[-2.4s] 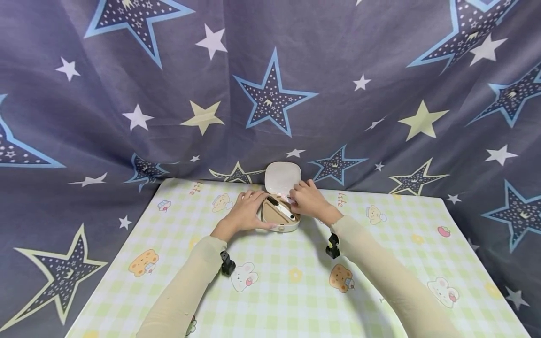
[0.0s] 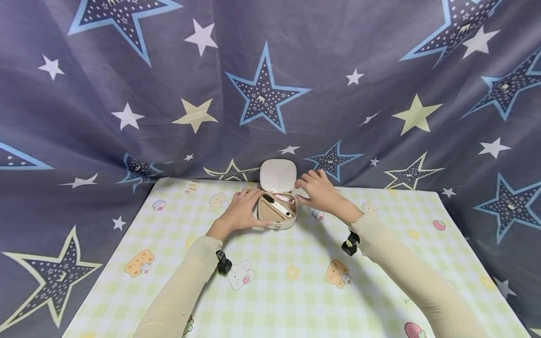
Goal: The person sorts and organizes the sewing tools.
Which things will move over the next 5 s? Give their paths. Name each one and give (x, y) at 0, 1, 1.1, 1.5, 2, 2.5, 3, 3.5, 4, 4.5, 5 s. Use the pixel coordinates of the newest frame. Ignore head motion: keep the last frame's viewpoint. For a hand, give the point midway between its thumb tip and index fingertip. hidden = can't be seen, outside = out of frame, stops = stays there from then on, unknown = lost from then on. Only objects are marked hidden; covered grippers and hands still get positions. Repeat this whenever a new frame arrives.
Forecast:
gold thimble ring: hidden (344, 245) (344, 245) (344, 245) (344, 244) (344, 243) (341, 240) (326, 225) (305, 209) (286, 197) (273, 199)
right hand: (289, 192) (322, 221) (325, 227) (331, 239) (337, 244) (338, 243) (334, 240) (319, 226) (299, 209) (278, 198) (268, 201)

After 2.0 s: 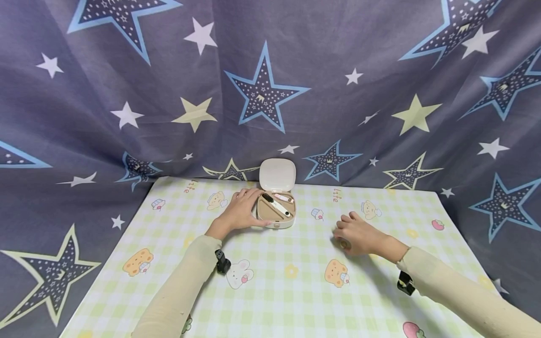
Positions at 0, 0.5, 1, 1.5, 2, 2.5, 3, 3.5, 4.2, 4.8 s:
gold thimble ring: (343, 243) (343, 242) (340, 240) (325, 225) (304, 209) (285, 197) (272, 198) (266, 204) stops
right hand: (336, 243) (337, 242) (333, 240) (318, 225) (298, 209) (277, 198) (268, 201) (260, 205) stops

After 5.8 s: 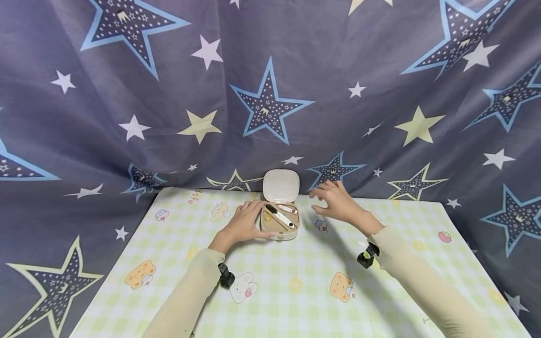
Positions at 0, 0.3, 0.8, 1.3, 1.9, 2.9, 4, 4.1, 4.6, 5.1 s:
small white needle threader: (361, 244) (361, 244) (361, 244) (361, 244) (360, 242) (359, 240) (302, 216) (294, 215) (280, 220) (276, 223)
right hand: (304, 202) (328, 212) (350, 233) (353, 240) (354, 241) (355, 241) (296, 217) (289, 217) (275, 221) (274, 223)

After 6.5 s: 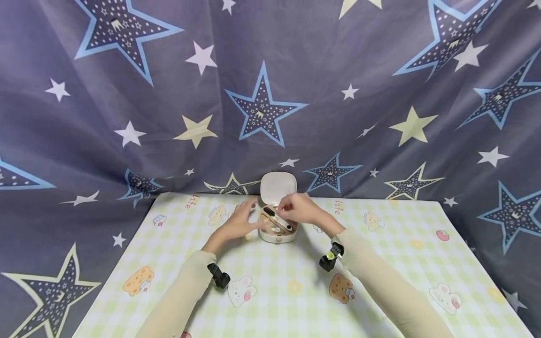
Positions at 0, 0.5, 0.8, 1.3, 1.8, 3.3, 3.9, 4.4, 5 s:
white sewing box with hinged lid: (278, 207) (278, 207) (278, 207) (277, 207) (278, 207) (278, 212) (278, 216) (278, 219) (278, 220)
left hand: (256, 208) (243, 187) (245, 188) (251, 185) (252, 187) (260, 194) (262, 202) (262, 212) (262, 218)
right hand: (273, 212) (299, 182) (297, 184) (292, 184) (291, 185) (286, 195) (285, 203) (284, 214) (283, 220)

